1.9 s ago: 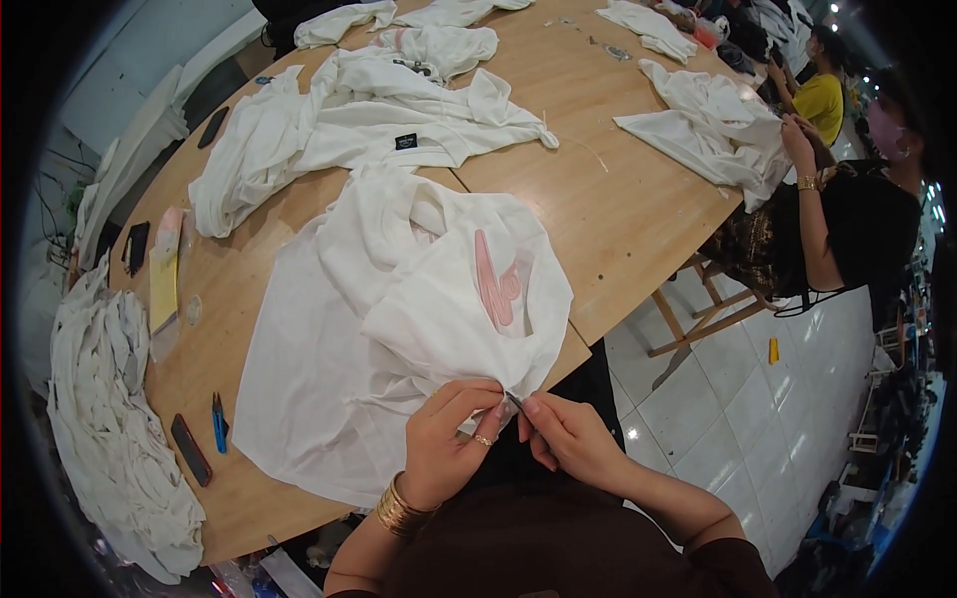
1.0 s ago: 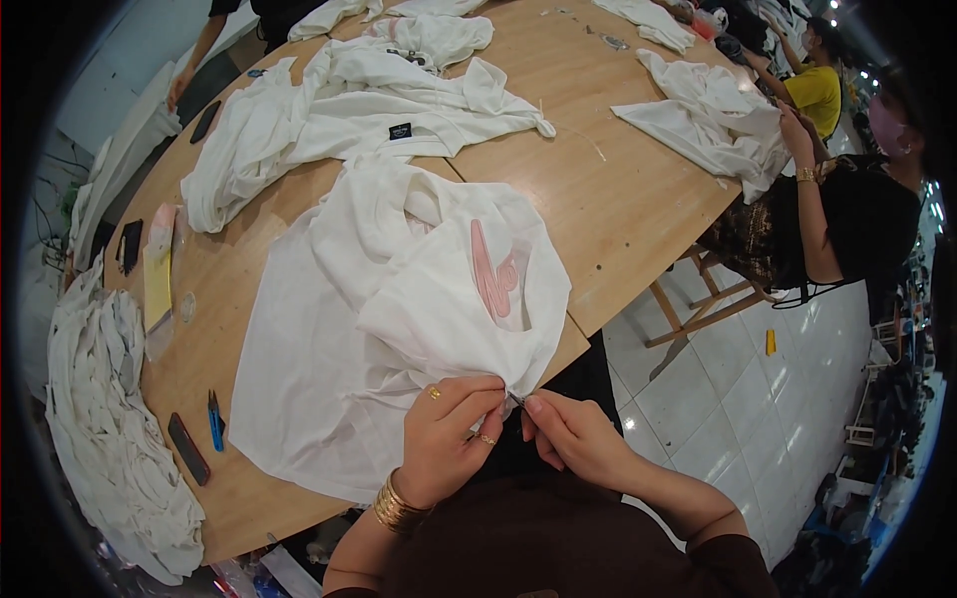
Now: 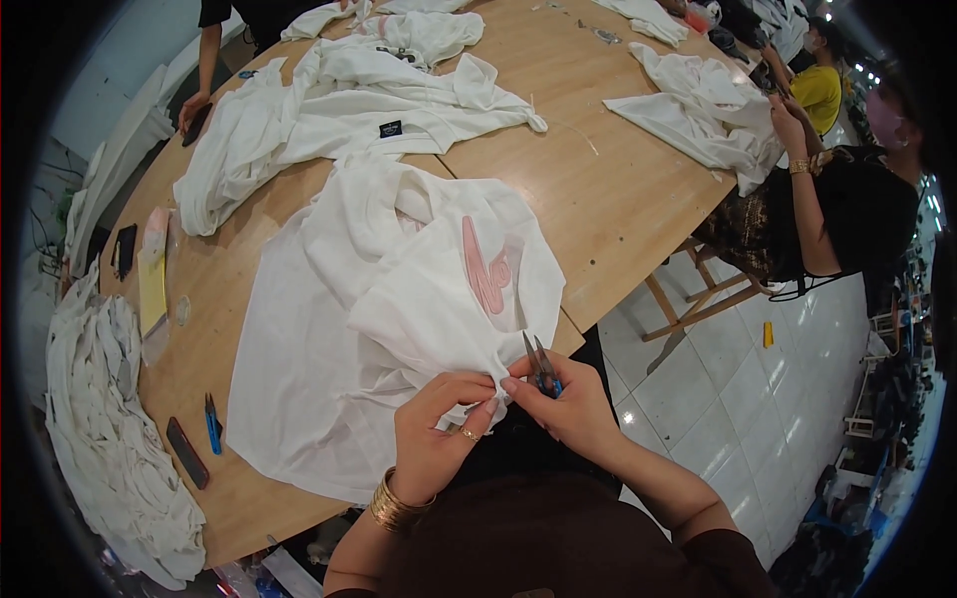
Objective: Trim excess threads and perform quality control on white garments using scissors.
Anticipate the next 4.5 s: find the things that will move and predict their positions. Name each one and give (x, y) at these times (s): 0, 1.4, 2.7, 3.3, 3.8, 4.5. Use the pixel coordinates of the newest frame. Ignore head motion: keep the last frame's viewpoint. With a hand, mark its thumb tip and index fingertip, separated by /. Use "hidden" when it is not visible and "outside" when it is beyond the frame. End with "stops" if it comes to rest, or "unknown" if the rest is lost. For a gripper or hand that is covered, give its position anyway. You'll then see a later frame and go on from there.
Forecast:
white shirt with pink embroidery: (402, 312) (403, 313) (399, 314) (398, 315) (399, 316) (348, 354)
blue-handled thread snips: (544, 371) (528, 407) (516, 396) (517, 396) (526, 395) (548, 355)
right hand: (505, 386)/(512, 376) (526, 425)/(536, 415) (526, 398)/(526, 422) (523, 401)/(531, 415) (531, 388)/(529, 405) (527, 351)/(522, 342)

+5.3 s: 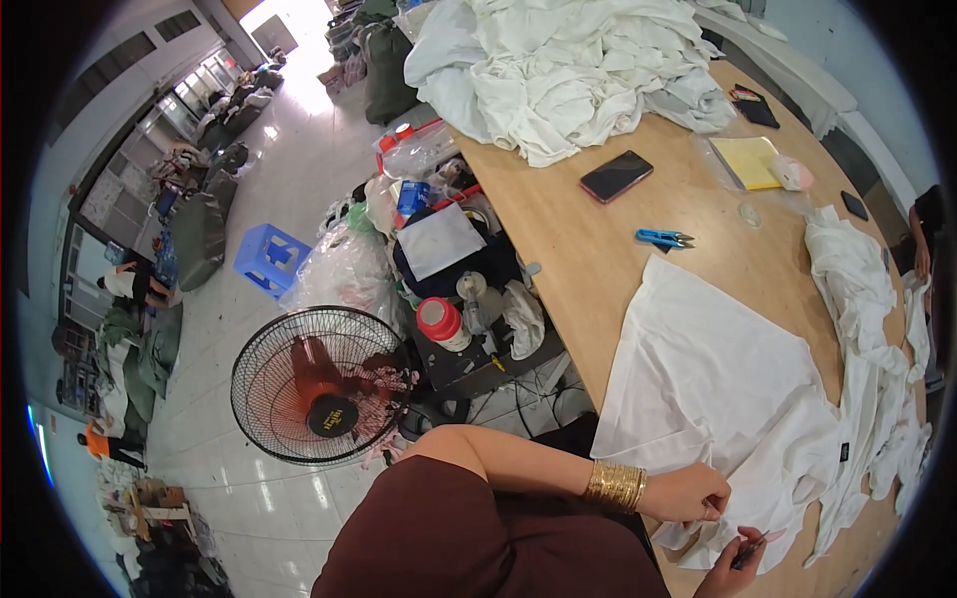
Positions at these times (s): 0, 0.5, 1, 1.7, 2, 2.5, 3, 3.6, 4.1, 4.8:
white shirt with pink embroidery: (722, 419) (730, 423) (774, 477) (775, 489) (775, 493) (776, 489) (769, 464) (774, 485) (771, 496) (774, 497)
blue-handled thread snips: (745, 552) (731, 564) (695, 594) (687, 589) (700, 575) (699, 586) (690, 569) (699, 591) (688, 582) (705, 579)
left hand: (712, 519)/(706, 514) (715, 535)/(713, 527) (713, 549)/(718, 547) (704, 564)/(714, 561) (700, 567)/(712, 564) (700, 565)/(709, 562) (700, 561)/(703, 554) (708, 547)/(711, 543) (699, 562)/(706, 557) (695, 569)/(706, 568)
right hand: (738, 538)/(742, 529) (727, 553)/(739, 540) (696, 587)/(701, 571) (685, 584)/(689, 576) (700, 583)/(681, 581) (697, 576)/(708, 571) (685, 556)/(700, 552) (699, 578)/(710, 575) (682, 584)/(676, 584) (708, 587)/(686, 582)

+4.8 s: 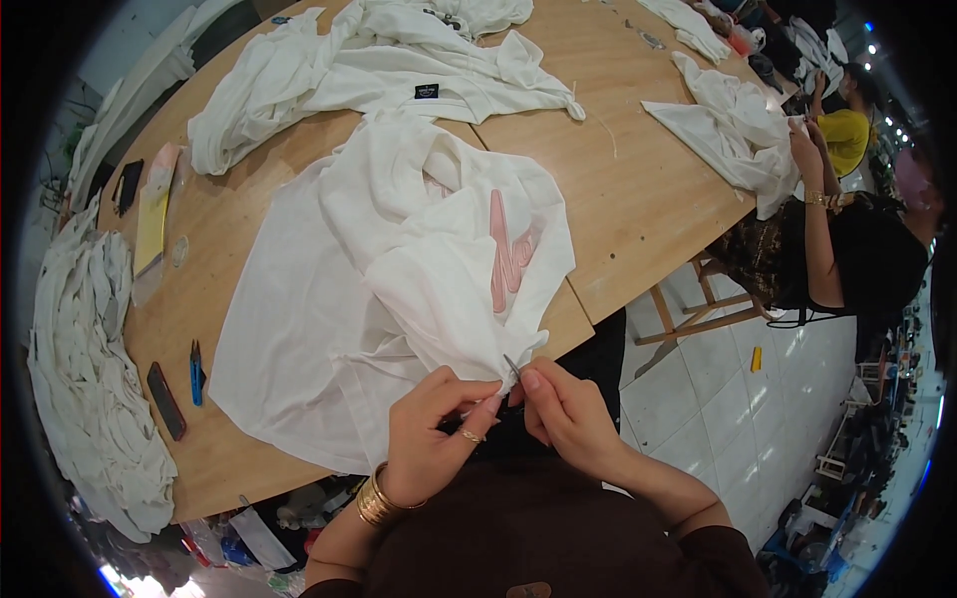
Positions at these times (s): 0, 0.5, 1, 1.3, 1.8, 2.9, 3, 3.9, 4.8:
blue-handled thread snips: (517, 374) (518, 396) (520, 400) (515, 391) (520, 395) (519, 390) (519, 389) (516, 387) (556, 382)
right hand: (528, 373)/(519, 398) (531, 394)/(524, 424) (534, 393)/(522, 426) (524, 393)/(522, 418) (533, 392)/(523, 425) (521, 405)/(525, 401) (521, 404)/(525, 400) (519, 400)/(521, 412) (523, 388)/(533, 369)

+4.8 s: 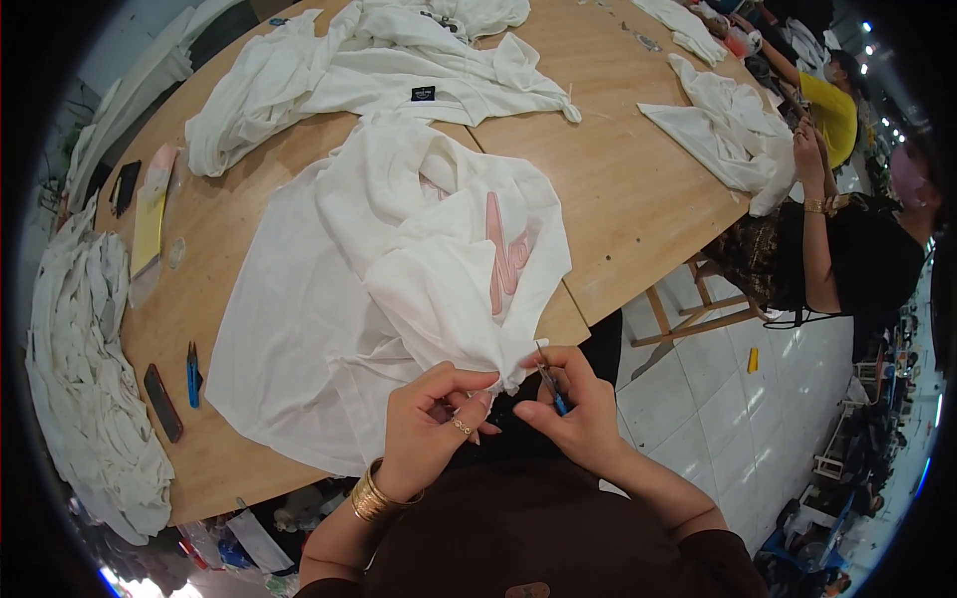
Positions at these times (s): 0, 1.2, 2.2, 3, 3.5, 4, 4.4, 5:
blue-handled thread snips: (552, 384) (516, 396) (561, 368) (516, 405) (522, 414) (521, 422) (554, 384) (544, 383)
left hand: (485, 398)/(495, 380) (480, 400)/(478, 380) (474, 405)/(473, 392) (472, 404)/(470, 389) (480, 407)/(483, 384) stops
right hand: (519, 391)/(529, 371) (511, 415)/(521, 410) (541, 355)/(548, 342) (512, 413)/(501, 425) (521, 392)/(501, 424) (514, 389)/(511, 428) (520, 380)/(524, 365) (523, 382)/(529, 360)

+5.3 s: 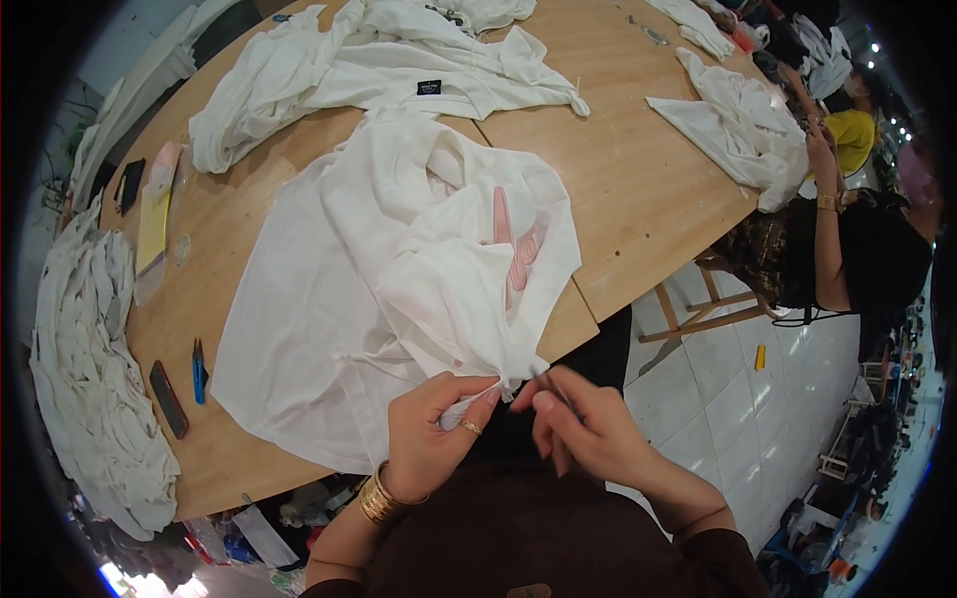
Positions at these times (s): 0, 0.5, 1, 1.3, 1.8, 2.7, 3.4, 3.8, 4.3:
blue-handled thread snips: (552, 393) (539, 417) (535, 406) (535, 404) (525, 392) (562, 384) (575, 392) (578, 387) (538, 408)
left hand: (490, 397)/(490, 379) (494, 401)/(494, 383) (499, 401)/(498, 381) (502, 399)/(501, 380) (502, 407)/(509, 384) (509, 405)/(503, 392) (502, 396)/(501, 386) stops
right hand: (533, 400)/(528, 401) (520, 410)/(512, 426) (522, 410)/(520, 424) (524, 409)/(522, 422) (522, 399)/(524, 413) (543, 381)/(544, 353) (542, 381)/(549, 367) (556, 381)/(556, 365) (527, 413)/(526, 430)

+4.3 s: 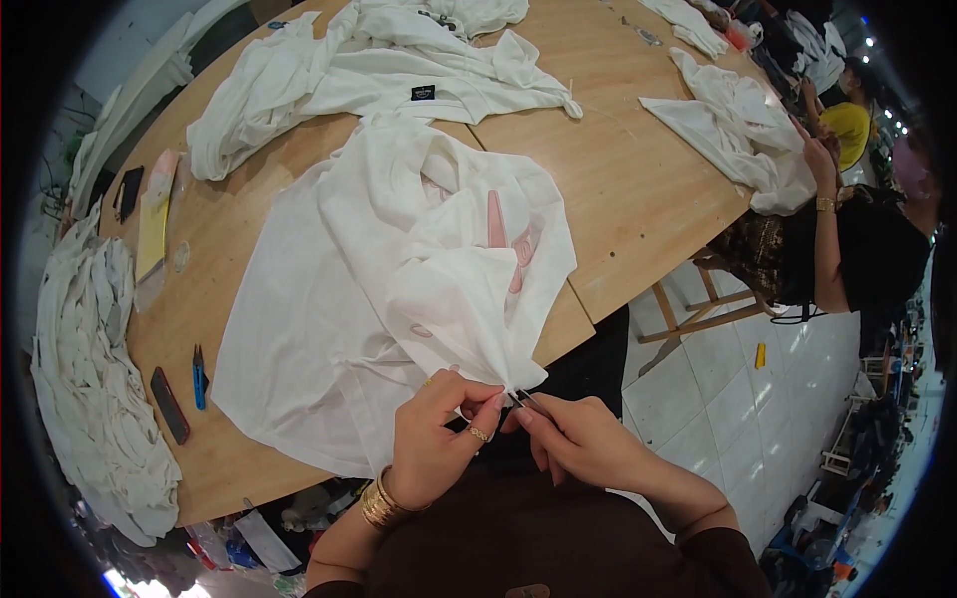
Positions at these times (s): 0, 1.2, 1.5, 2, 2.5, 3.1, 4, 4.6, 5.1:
blue-handled thread snips: (534, 410) (536, 380) (554, 395) (575, 393) (538, 415) (515, 398) (547, 395) (556, 394) (533, 414)
left hand: (497, 404)/(494, 391) (497, 408)/(498, 397) (494, 408)/(498, 396) (485, 410)/(488, 393) (489, 410)/(492, 391) (490, 413)/(494, 396) (478, 402)/(475, 383) (488, 407)/(485, 394) (493, 404)/(493, 392)
right hand: (523, 414)/(522, 432) (525, 394)/(529, 389) (523, 400)/(528, 377) (541, 387)/(546, 378) (520, 420)/(532, 444) (523, 393)/(521, 441) (530, 392)/(533, 368) (543, 403)/(537, 390) (522, 425)/(535, 438)

